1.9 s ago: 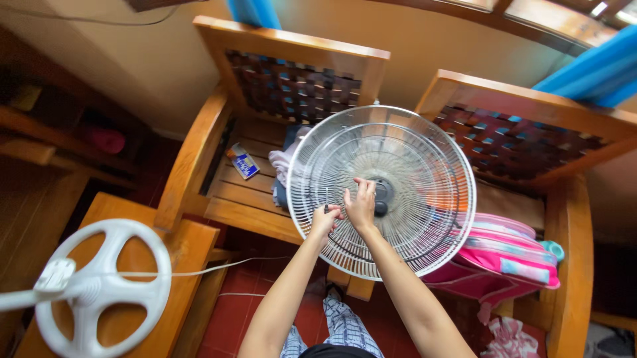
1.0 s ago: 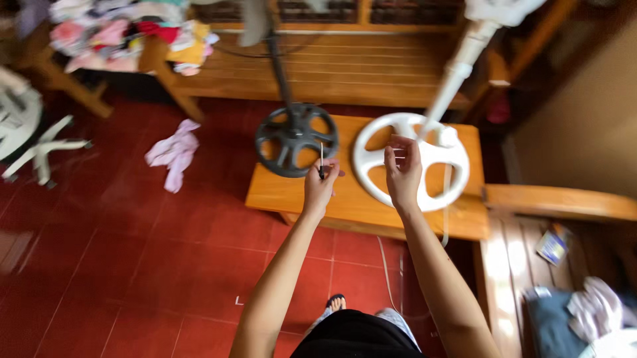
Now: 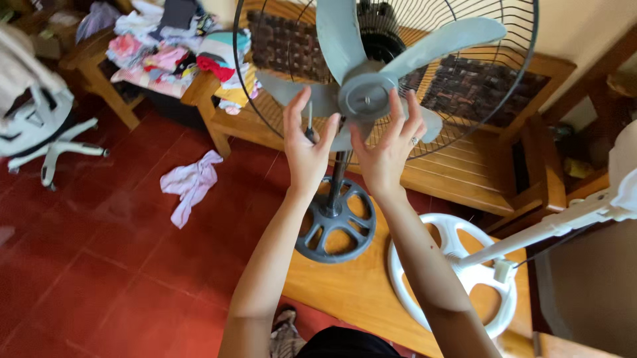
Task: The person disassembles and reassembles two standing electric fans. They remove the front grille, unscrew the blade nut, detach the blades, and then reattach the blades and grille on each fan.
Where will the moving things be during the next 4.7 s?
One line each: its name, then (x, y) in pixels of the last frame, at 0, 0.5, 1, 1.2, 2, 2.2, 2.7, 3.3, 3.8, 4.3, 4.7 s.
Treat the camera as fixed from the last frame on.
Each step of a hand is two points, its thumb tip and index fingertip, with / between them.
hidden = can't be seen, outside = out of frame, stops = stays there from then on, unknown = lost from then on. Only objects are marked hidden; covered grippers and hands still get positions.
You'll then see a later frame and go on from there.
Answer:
small screwdriver: (310, 125) (317, 89) (325, 81) (321, 88) (432, 215) (486, 279) outside outside outside outside outside
grey five-blade fan propeller: (366, 97) (371, 107) (369, 111) (370, 112) (474, 251) (531, 328) outside outside outside outside outside
left hand: (335, 116)/(307, 90) (346, 99)/(329, 59) (348, 106)/(349, 72) (343, 110)/(342, 74) (454, 243)/(460, 211) (514, 317)/(520, 278) outside outside outside outside outside
right hand: (354, 126)/(393, 91) (336, 129)/(369, 77) (339, 135)/(364, 83) (338, 139)/(366, 86) (436, 245)/(502, 239) (484, 312)/(576, 326) outside outside outside outside outside

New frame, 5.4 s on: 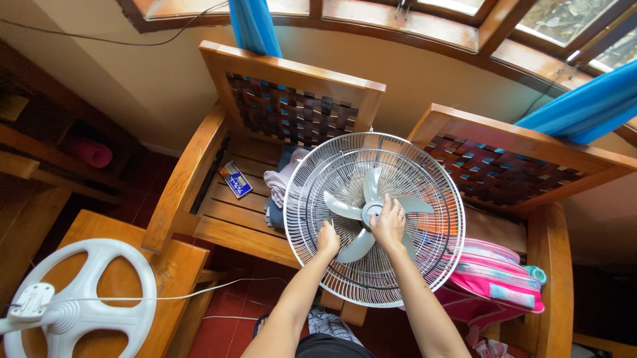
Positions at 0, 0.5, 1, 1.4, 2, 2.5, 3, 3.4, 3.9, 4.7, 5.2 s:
grey five-blade fan propeller: (375, 214) (391, 233) (391, 233) hidden hidden hidden hidden hidden hidden hidden hidden
left hand: (338, 235)/(326, 225) (342, 245)/(332, 232) (188, 300)/(183, 297) outside outside unknown
right hand: (372, 216)/(389, 193) (349, 216)/(360, 192) (199, 289)/(192, 268) outside outside unknown

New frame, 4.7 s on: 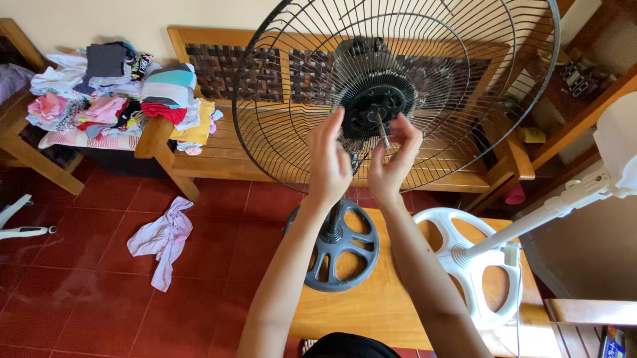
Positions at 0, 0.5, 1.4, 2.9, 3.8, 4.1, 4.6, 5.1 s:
black plastic grille lock nut: (376, 111) (379, 111) (379, 111) (380, 111) (378, 113) (375, 113) (376, 127) (387, 154)
left hand: (336, 147)/(338, 112) (351, 145)/(355, 101) (355, 150)/(351, 110) (352, 155)/(353, 110) (358, 153)/(361, 115) (356, 155)/(348, 114) (363, 155)/(362, 114) (375, 171)/(371, 150)
right hand: (383, 144)/(399, 117) (401, 141)/(420, 113) (405, 147)/(418, 112) (396, 144)/(423, 111) (386, 143)/(400, 108) (388, 149)/(404, 116) (383, 148)/(400, 118) (391, 169)/(406, 144)

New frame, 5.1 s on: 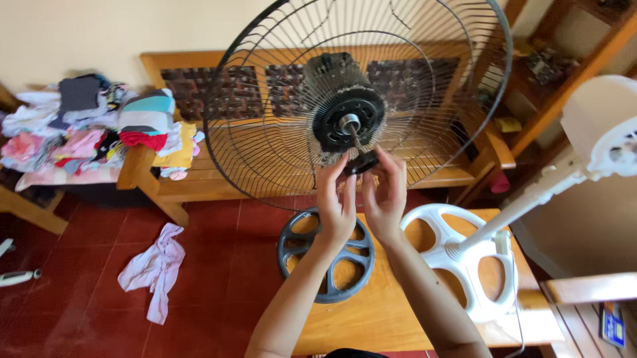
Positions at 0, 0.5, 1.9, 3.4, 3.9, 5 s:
black plastic grille lock nut: (361, 162) (507, 220) outside outside stops
left hand: (352, 179)/(346, 159) (483, 229)/(477, 213) outside outside outside (254, 219)/(219, 218)
right hand: (368, 176)/(378, 150) (511, 235)/(533, 215) outside outside outside (453, 143)/(453, 127)

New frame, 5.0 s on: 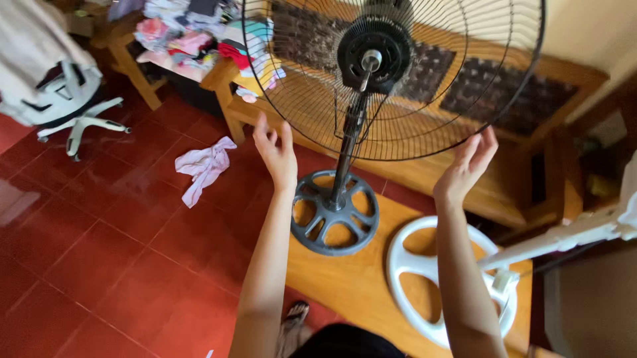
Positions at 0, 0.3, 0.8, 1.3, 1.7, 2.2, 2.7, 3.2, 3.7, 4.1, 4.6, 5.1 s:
black wire rear fan grille: (373, 58) (380, 72) (380, 77) (377, 92) (409, 123) outside outside outside outside outside outside outside
left hand: (286, 127)/(264, 115) (263, 98)/(262, 86) (260, 90)/(265, 80) (254, 103)/(259, 93) (282, 118)/(287, 106) (456, 219)/(468, 211) outside outside outside outside outside outside
right hand: (477, 137)/(486, 125) (476, 135)/(479, 121) (474, 145)/(475, 133) (475, 167)/(477, 153) (519, 226)/(519, 212) outside outside outside outside outside outside outside

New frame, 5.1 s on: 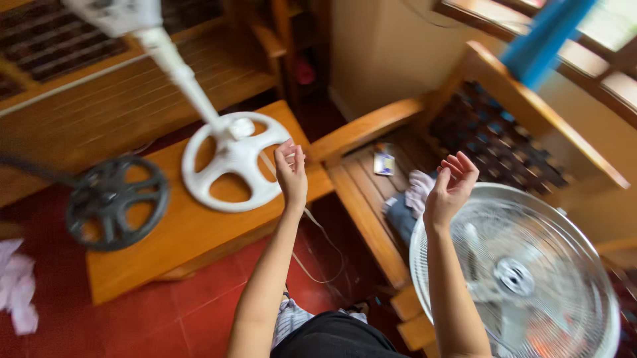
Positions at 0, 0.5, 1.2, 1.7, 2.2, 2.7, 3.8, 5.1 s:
white fan stand with motor: (181, 78) (181, 78) (181, 78) (192, 75) (191, 73) (193, 74) (115, 78) (115, 78)
black fan stand with motor: (35, 171) (35, 171) (35, 171) (35, 171) (35, 171) (35, 171) outside outside
left hand: (299, 150)/(292, 143) (99, 186)/(91, 179) (160, 117)/(145, 106) (210, 87)/(194, 73) (206, 87)/(195, 79) (215, 88)/(203, 80) outside outside
right hand: (447, 166)/(457, 153) (210, 142)/(206, 128) (177, 75)/(188, 56) (168, 53)/(170, 44) (176, 60)/(179, 55) (179, 56)/(183, 49) outside outside

